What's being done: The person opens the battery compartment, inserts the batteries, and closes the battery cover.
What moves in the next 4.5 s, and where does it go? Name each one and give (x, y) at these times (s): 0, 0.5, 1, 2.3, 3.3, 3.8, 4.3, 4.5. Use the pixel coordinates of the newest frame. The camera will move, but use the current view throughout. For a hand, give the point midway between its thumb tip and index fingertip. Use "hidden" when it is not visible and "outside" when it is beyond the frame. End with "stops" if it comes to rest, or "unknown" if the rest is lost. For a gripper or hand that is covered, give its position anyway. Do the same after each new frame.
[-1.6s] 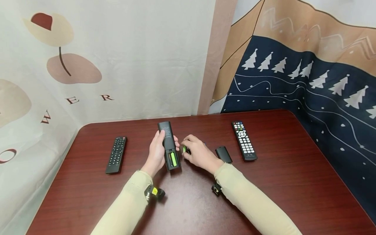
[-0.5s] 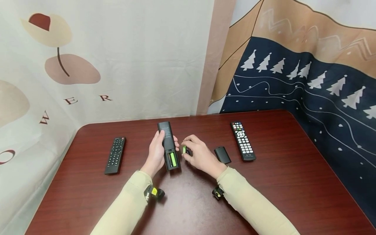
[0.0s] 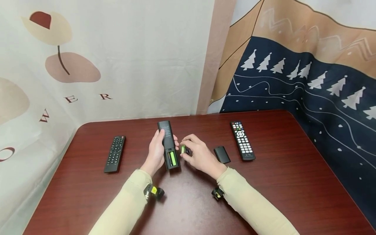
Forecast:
green battery: (183, 149) (181, 151) (178, 152) (174, 156) (173, 158) stops
right hand: (175, 150) (172, 151) (171, 153) (166, 157) stops

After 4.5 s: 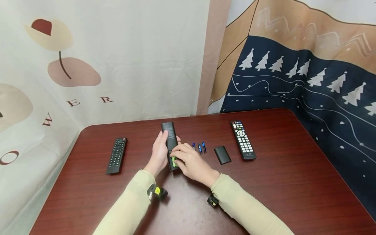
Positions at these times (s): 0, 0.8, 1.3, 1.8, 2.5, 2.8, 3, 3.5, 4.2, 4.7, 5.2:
right hand: (166, 159) (167, 159) (168, 158) (168, 157) (172, 155) (174, 155) (174, 155) (177, 154) (184, 153) (190, 152) (197, 150)

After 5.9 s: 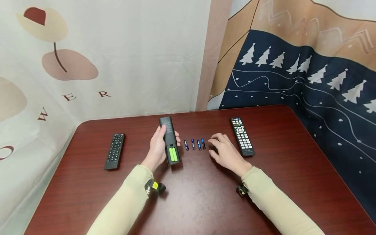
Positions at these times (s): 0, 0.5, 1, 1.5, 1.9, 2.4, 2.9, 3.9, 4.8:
black battery cover: (221, 151) (221, 151) (219, 150) (218, 149) (218, 149) (217, 149) (216, 150) (214, 149) (207, 150)
right hand: (204, 146) (208, 147) (211, 147) (212, 148) (213, 148) (214, 151) (214, 152) (211, 148) (203, 149)

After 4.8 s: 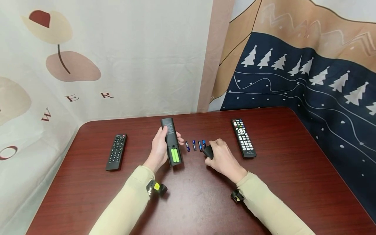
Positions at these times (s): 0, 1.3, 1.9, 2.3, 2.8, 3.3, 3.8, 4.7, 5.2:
black battery cover: (208, 151) (195, 156) (190, 157) (187, 156) (183, 156) (180, 155) stops
right hand: (204, 151) (190, 155) (184, 156) (180, 154) (177, 154) (174, 153) (173, 151) (172, 151) (169, 154)

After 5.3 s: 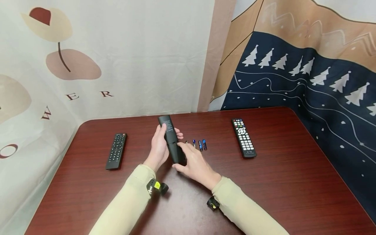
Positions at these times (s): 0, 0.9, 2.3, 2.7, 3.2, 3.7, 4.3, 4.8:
long black remote control: (172, 138) (171, 138) (171, 138) (170, 139) (165, 139) (158, 140) (152, 142) (147, 144)
black battery cover: (177, 153) (176, 153) (176, 153) (175, 154) (167, 154) (160, 155) hidden hidden
left hand: (162, 124) (162, 124) (161, 125) (160, 124) (157, 124) (154, 126) (148, 130) (144, 131)
right hand: (170, 154) (169, 155) (169, 154) (169, 154) (172, 155) (177, 152) (188, 149) (199, 146)

